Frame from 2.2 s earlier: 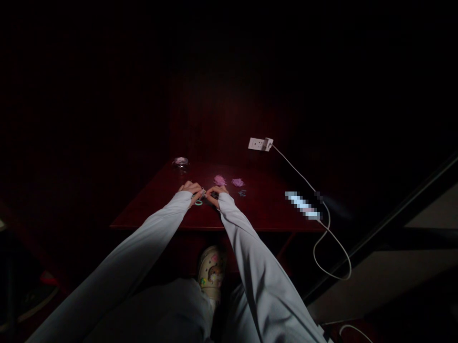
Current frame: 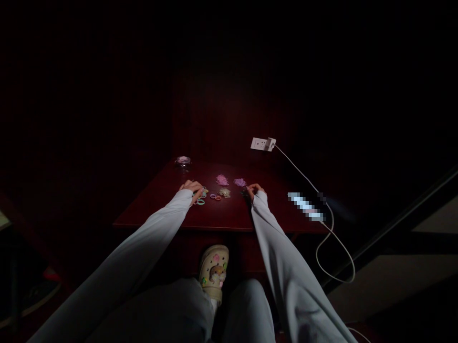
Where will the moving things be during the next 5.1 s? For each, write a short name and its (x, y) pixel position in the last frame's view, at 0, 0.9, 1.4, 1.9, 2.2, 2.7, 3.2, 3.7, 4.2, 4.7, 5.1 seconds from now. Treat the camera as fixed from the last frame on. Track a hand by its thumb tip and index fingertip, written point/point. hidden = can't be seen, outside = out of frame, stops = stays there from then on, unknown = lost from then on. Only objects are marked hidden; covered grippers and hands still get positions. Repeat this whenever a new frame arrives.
left hand: (202, 189)/(202, 193) (203, 189)/(201, 196) (203, 191)/(201, 197) (203, 191)/(201, 198) (203, 191)/(202, 197) (204, 190)/(204, 196) (204, 189)/(204, 193) (201, 187)/(202, 191) (198, 184)/(200, 188) (189, 182)/(193, 184) (184, 180)/(190, 182)

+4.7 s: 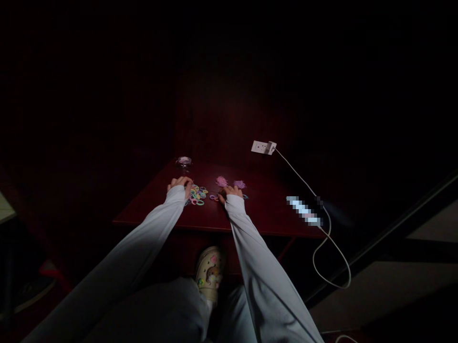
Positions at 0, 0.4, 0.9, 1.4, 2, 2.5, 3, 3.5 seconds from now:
right hand: (219, 195)/(219, 193) (210, 193)/(210, 196) (205, 188)/(206, 188) (206, 187)/(206, 189) (205, 189)/(205, 191) (208, 185)/(208, 189) (206, 189)/(208, 192) (208, 184)/(208, 189)

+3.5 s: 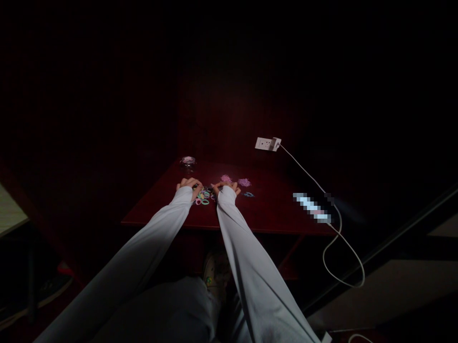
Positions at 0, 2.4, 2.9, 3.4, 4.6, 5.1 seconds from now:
right hand: (212, 183)/(213, 188) (205, 179)/(205, 185) (203, 186)/(203, 189) (200, 181)/(203, 189) (203, 182)/(205, 187) unknown

